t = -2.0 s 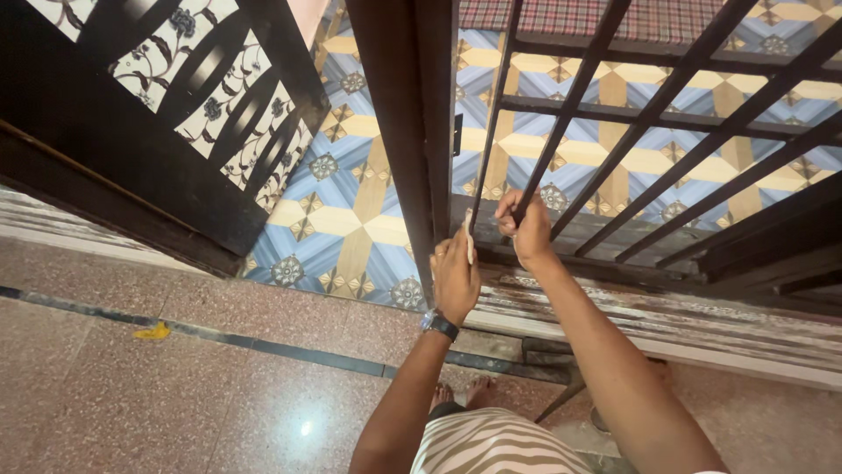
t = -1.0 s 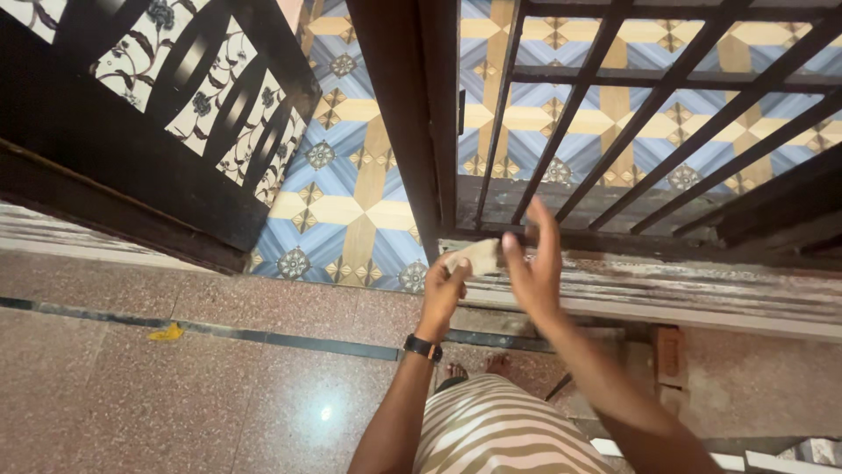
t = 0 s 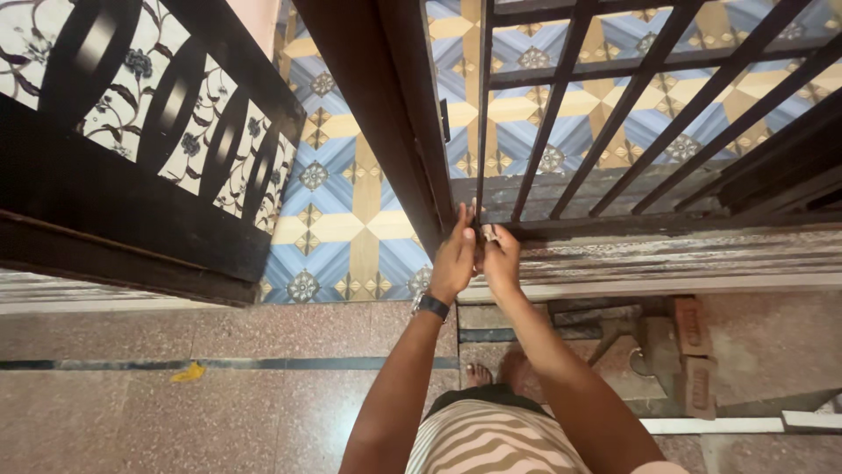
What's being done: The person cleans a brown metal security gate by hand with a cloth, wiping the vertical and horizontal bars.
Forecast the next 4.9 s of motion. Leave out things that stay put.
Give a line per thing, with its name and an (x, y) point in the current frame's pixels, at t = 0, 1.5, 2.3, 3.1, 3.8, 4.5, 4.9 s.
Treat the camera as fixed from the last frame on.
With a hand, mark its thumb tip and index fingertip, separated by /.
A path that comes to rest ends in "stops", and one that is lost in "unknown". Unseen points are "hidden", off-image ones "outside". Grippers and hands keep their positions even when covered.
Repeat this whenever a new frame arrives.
small off-white cloth: (489, 234) (490, 241) (490, 221) (490, 218) (487, 213) (489, 209) (488, 202)
left hand: (468, 227)/(462, 202) (474, 227)/(473, 205) (488, 228)/(476, 190) (494, 235)/(480, 190) (499, 245)/(478, 193) stops
right hand: (485, 233)/(476, 228) (493, 257)/(485, 232) (490, 228)/(489, 199) (489, 227)/(487, 203) (488, 226)/(489, 193) (487, 224)/(492, 187) (491, 220)/(494, 180)

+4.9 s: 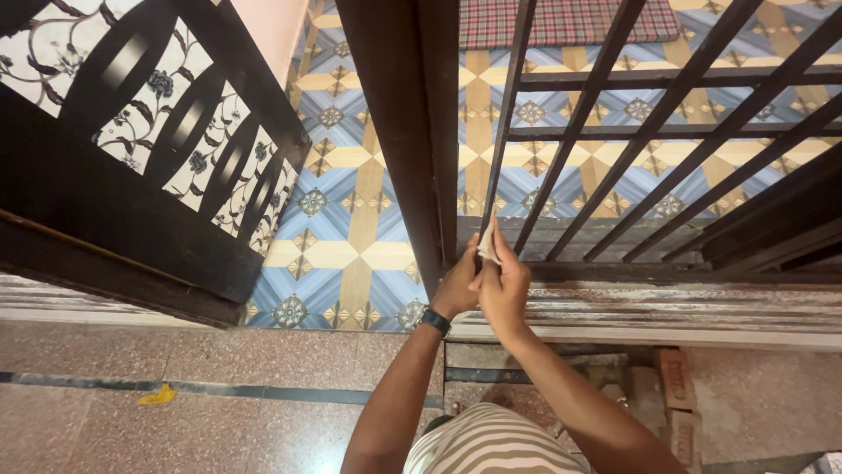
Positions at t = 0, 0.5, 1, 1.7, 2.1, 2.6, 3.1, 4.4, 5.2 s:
small off-white cloth: (487, 242) (491, 235) (496, 218) (493, 235) (500, 190) (502, 176) (500, 183) (511, 140) (510, 148)
right hand: (489, 260)/(493, 222) (493, 257)/(496, 210) (492, 240)/(499, 193) (494, 253)/(499, 207) (499, 214)/(508, 162) (502, 196)/(506, 142) (500, 198)/(504, 147) (507, 160)/(515, 96) (512, 177)/(518, 108)

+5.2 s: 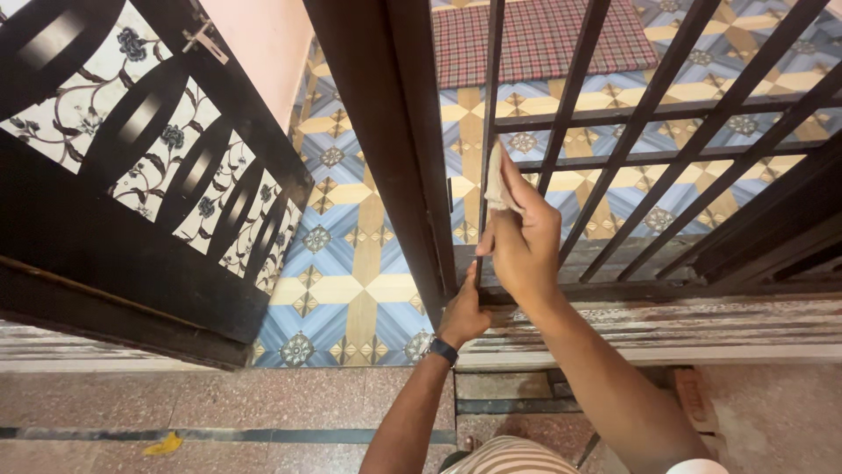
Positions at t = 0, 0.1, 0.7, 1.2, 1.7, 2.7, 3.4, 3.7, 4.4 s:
small off-white cloth: (496, 180) (500, 168) (485, 191) (491, 163) (485, 144) (476, 111) (474, 172) (522, 143) (495, 133)
left hand: (485, 312)/(470, 258) (485, 312)/(471, 258) (491, 297)/(460, 261) (489, 238)/(491, 241) (483, 243)/(489, 243) (484, 236)/(487, 246) (487, 240)/(490, 234) (483, 233)/(486, 247) (484, 231)/(487, 250)
right hand: (501, 207)/(501, 144) (498, 196)/(496, 134) (499, 226)/(492, 158) (518, 176)/(520, 112) (500, 172)/(499, 97) (498, 123)/(497, 54) (500, 189)/(488, 141) (530, 155)/(512, 126) (523, 157)/(498, 113)

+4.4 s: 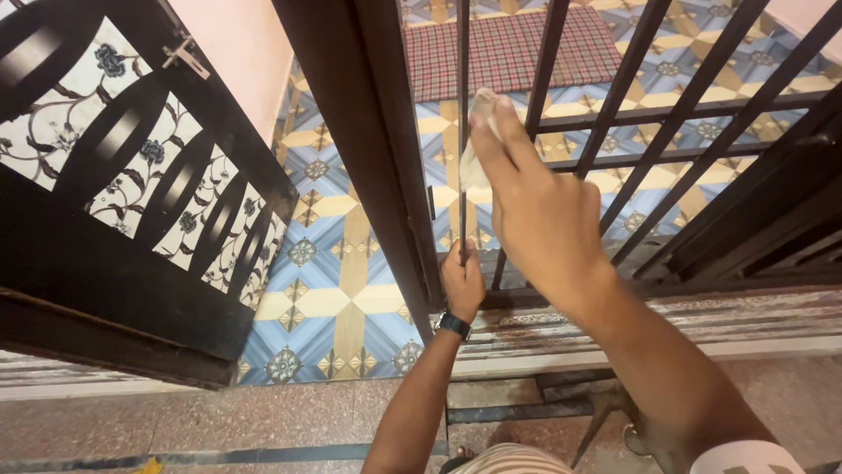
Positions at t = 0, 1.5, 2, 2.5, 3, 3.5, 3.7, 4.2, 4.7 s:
small off-white cloth: (475, 145) (475, 198) (477, 200) (481, 216) (469, 232) (474, 281) (471, 294) (485, 279) (480, 288)
left hand: (470, 239)/(473, 258) (471, 242)/(475, 259) (472, 241)/(476, 254) (472, 246)/(474, 235) (479, 257)/(479, 239) (440, 270)/(464, 244) (442, 264)/(476, 253) (442, 260)/(478, 262) (443, 258)/(477, 267)
right hand: (503, 168)/(478, 126) (498, 201)/(475, 161) (502, 217)/(478, 173) (499, 246)/(476, 208) (478, 259)/(478, 209) (475, 298)/(474, 263) (481, 309)/(470, 278) (486, 311)/(476, 275) (485, 306)/(472, 270)

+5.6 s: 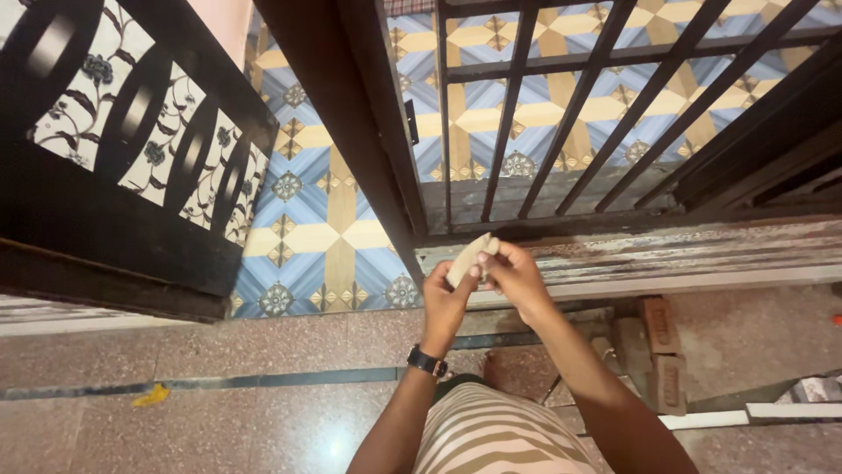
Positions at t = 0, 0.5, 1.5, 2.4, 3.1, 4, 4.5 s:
small off-white cloth: (471, 259) (462, 231) (486, 219) (492, 211) (490, 224) (503, 188) (490, 174)
left hand: (475, 269)/(472, 267) (473, 247)/(464, 236) (495, 228)/(476, 204) (502, 223)/(487, 195) (500, 228)/(485, 205) (514, 211)/(494, 177) (505, 180)/(489, 148)
right hand: (483, 257)/(477, 253) (588, 198)/(586, 169) (600, 178)/(567, 196) (599, 177)/(566, 197) (603, 177)/(565, 197) (599, 177)/(565, 197) (596, 175)/(563, 196)

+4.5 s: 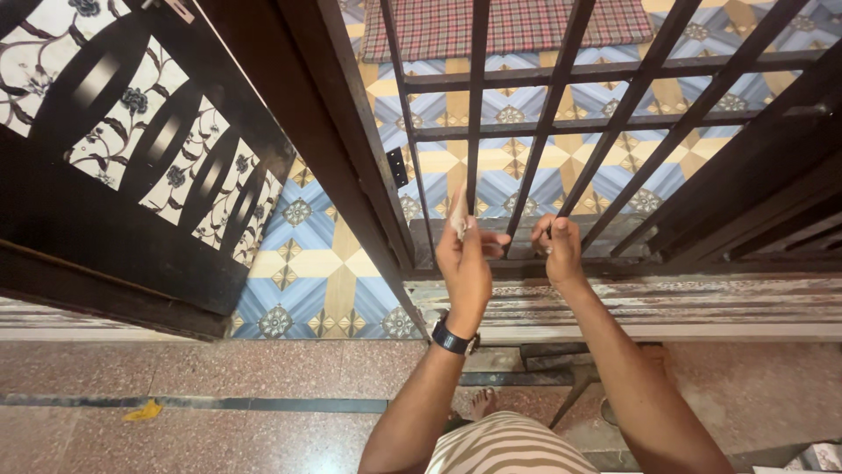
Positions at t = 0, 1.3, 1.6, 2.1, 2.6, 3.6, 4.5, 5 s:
small off-white cloth: (459, 215) (468, 208) (459, 228) (463, 226) (468, 209) (474, 182) (465, 261) (471, 257)
left hand: (472, 222)/(461, 190) (481, 223)/(456, 186) (470, 231)/(461, 205) (475, 231)/(456, 197) (483, 220)/(457, 184) (476, 204)/(459, 156) (466, 285)/(466, 262) (472, 257)/(473, 252)

